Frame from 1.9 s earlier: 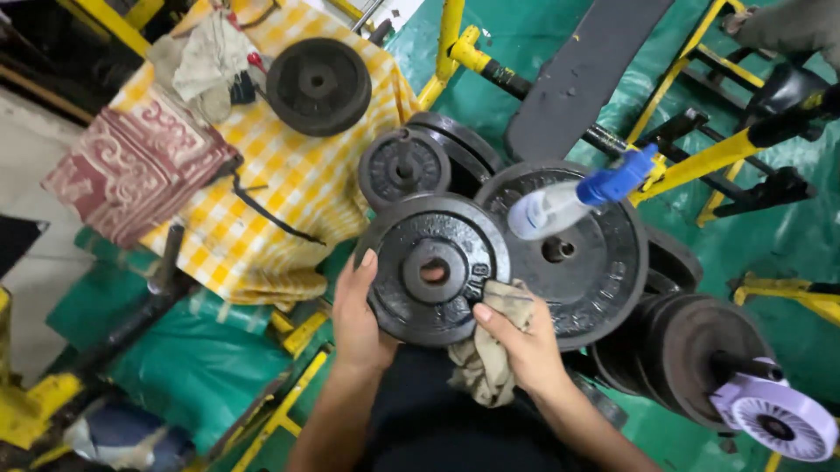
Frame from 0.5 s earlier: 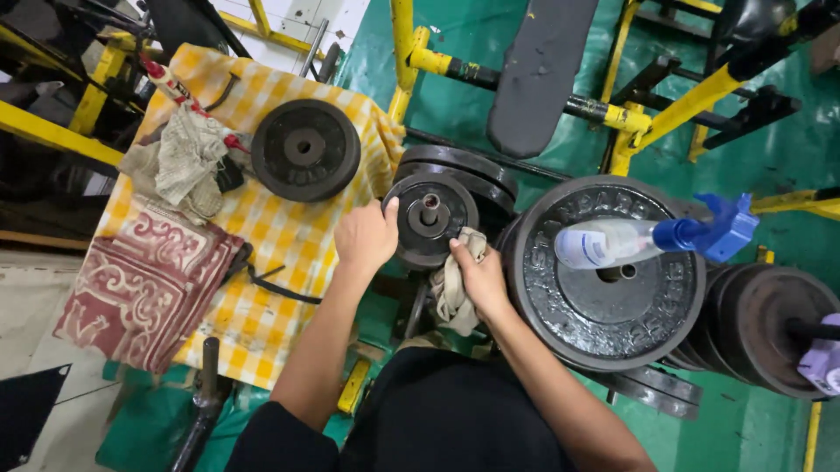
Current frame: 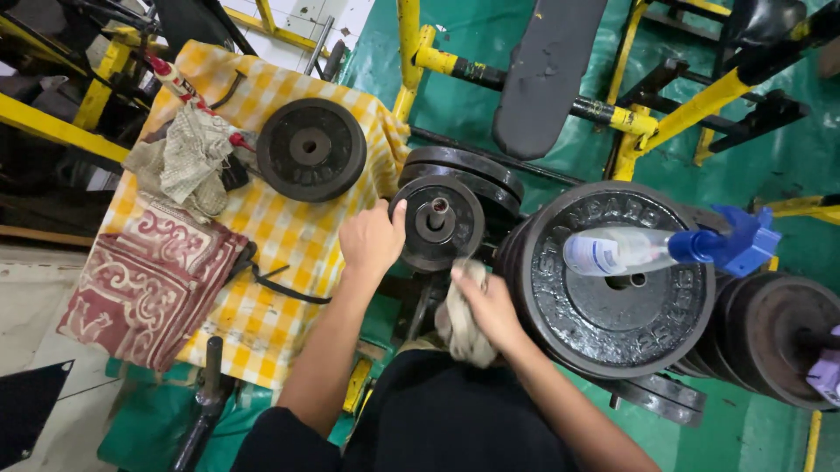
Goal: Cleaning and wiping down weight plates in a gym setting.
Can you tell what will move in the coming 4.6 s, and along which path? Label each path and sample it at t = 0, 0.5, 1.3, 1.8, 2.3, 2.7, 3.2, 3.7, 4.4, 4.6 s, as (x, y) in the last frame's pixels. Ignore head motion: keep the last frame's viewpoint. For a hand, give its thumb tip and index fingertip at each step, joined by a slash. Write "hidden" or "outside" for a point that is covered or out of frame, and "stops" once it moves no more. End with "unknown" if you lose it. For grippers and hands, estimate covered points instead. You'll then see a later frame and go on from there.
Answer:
small black weight plate: (437, 220) outside stops
beige cleaning rag: (463, 321) (470, 331) (553, 381) (516, 403) (447, 455) outside (487, 469) (524, 431) (492, 437) (499, 452)
left hand: (402, 203)/(385, 217) (387, 209)/(370, 213) (526, 372)/(537, 350) (415, 367)/(425, 348) (423, 460)/(428, 441) outside outside (423, 393)/(461, 363) (404, 453)/(417, 437) (392, 462)/(401, 447)
right hand: (458, 277)/(453, 287) (480, 359)/(462, 308) (599, 388)/(597, 361) (638, 440)/(621, 386) outside/(498, 435) outside/(493, 463) outside/(559, 439) (608, 439)/(556, 394) (560, 431)/(545, 401) (579, 437)/(561, 398)

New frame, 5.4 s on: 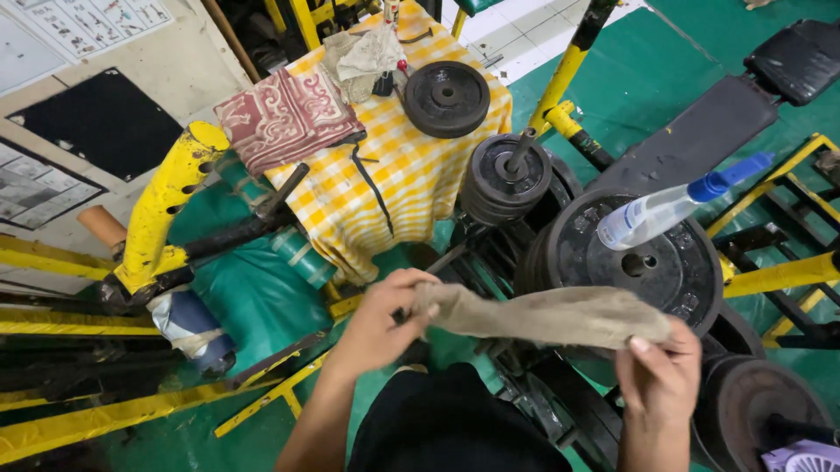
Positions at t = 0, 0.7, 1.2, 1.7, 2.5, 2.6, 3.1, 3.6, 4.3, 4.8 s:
beige cleaning rag: (541, 316) (538, 326) (544, 305) (519, 326) (502, 319) (504, 321) (507, 300) (487, 269) (485, 321) (513, 317)
left hand: (434, 318)/(436, 308) (394, 351)/(415, 342) (397, 334)/(422, 303) (394, 315)/(400, 304) (408, 325)/(410, 311) (417, 317)/(413, 309) (421, 278)/(408, 261) (487, 309)/(477, 265) (465, 334)/(478, 259) (469, 345)/(479, 336)
right hand: (639, 344)/(642, 325) (647, 327)/(672, 307) (669, 312)/(677, 302) (663, 317)/(658, 310) (594, 327)/(600, 321) (600, 320)/(608, 315) (591, 317)/(619, 284) (503, 365)/(504, 299) (510, 333)/(504, 313) (568, 294)/(563, 301)

